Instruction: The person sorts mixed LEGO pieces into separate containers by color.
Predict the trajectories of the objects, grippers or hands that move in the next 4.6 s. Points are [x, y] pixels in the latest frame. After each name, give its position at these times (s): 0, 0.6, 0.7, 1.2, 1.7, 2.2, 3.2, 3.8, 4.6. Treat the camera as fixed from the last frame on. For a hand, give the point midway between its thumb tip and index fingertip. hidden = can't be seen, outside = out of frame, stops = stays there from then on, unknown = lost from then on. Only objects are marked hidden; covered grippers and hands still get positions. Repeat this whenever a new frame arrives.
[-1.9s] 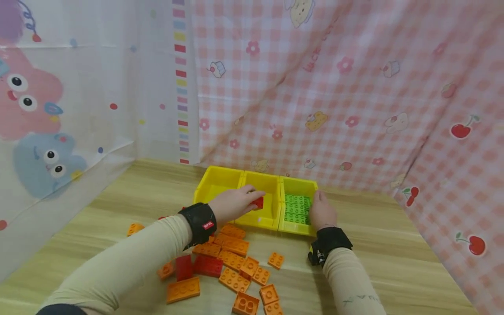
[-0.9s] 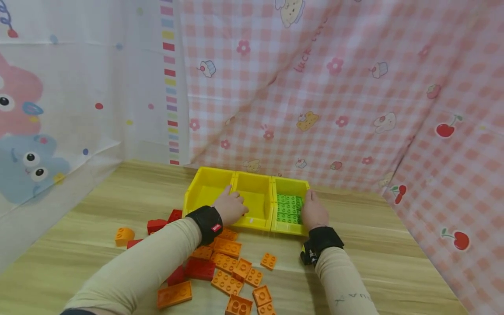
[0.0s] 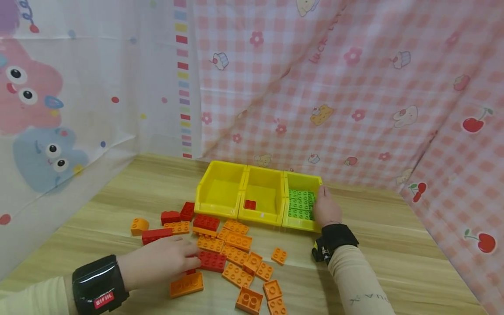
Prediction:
short red brick: [191, 270] [193, 264] [198, 258] [265, 201] [263, 208] stops
red eight-stud brick: [212, 262] [212, 262] [212, 262] [212, 262] [212, 262] [212, 262] [215, 261] [217, 260] [266, 189]
left hand: [195, 266] [196, 262] [207, 255] [265, 200] [265, 204] [263, 207] [217, 247] [220, 253] [266, 189]

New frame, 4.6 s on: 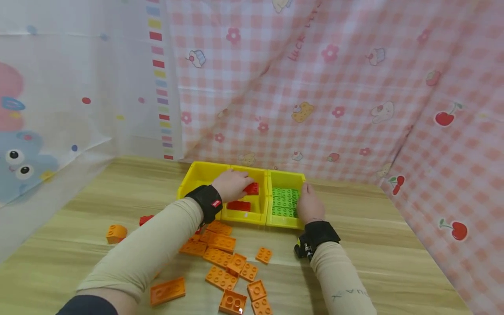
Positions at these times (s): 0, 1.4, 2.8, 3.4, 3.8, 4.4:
red eight-stud brick: [250, 188] [243, 201] stops
left hand: [250, 188] [241, 196] [190, 221] [191, 224] [193, 225] [198, 223]

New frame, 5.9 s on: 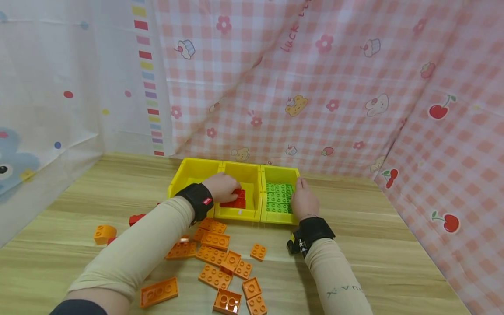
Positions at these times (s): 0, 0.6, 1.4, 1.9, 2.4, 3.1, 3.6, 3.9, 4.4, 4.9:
long red brick: [113, 241] [118, 241] [127, 243] [127, 239] [218, 180] [237, 185] [237, 189] stops
left hand: [237, 192] [223, 190] [136, 237] [136, 233] [217, 180] [237, 180] [234, 184] [232, 185] [215, 183] [150, 205]

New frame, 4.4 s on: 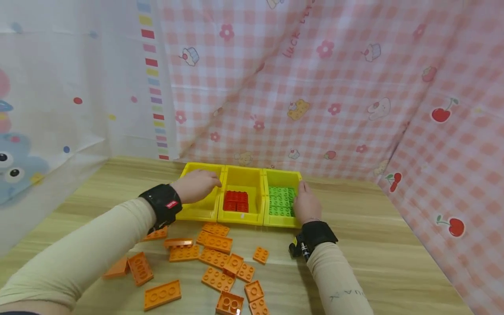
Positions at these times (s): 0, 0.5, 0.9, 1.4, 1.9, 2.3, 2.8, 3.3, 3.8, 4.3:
red curved brick: [144, 222] [144, 222] [145, 222] [139, 217] [215, 178] [244, 180] [239, 186] [237, 189] stops
left hand: [218, 186] [154, 208] [149, 220] [143, 216] [215, 178] [241, 180] [235, 186] [234, 186] [215, 175] [169, 201]

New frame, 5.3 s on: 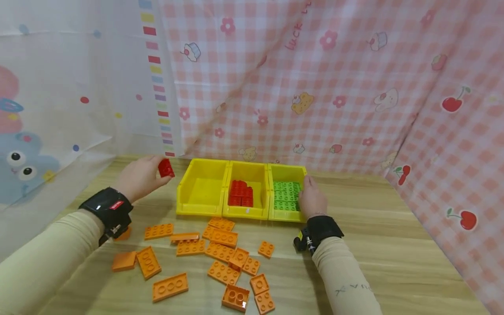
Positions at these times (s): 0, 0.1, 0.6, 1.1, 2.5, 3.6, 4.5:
red block: [166, 168] [187, 168] [255, 193] [258, 198] stops
orange eight-stud plate: [159, 231] [159, 231] hidden hidden [160, 229] [204, 194] [212, 200]
left hand: [174, 174] [193, 171] [257, 193] [261, 198] [166, 224] [207, 194] [212, 199]

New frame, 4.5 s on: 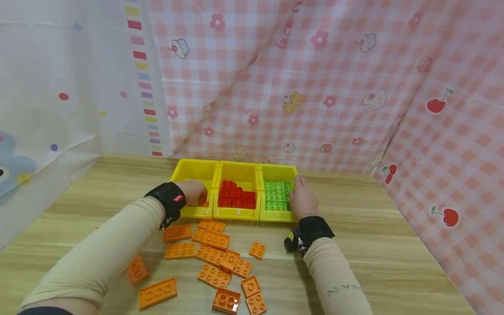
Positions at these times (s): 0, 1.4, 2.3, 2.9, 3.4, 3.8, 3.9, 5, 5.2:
orange eight-stud plate: [216, 240] [216, 239] [197, 200] [200, 202] stops
orange eight-stud plate: [180, 251] [180, 251] [180, 251] [180, 251] [180, 251] [180, 251] [181, 251] [185, 221] [194, 196]
left hand: [202, 201] [221, 238] [196, 200] [200, 203] [201, 201] [191, 233] [187, 241] [194, 220] [202, 197]

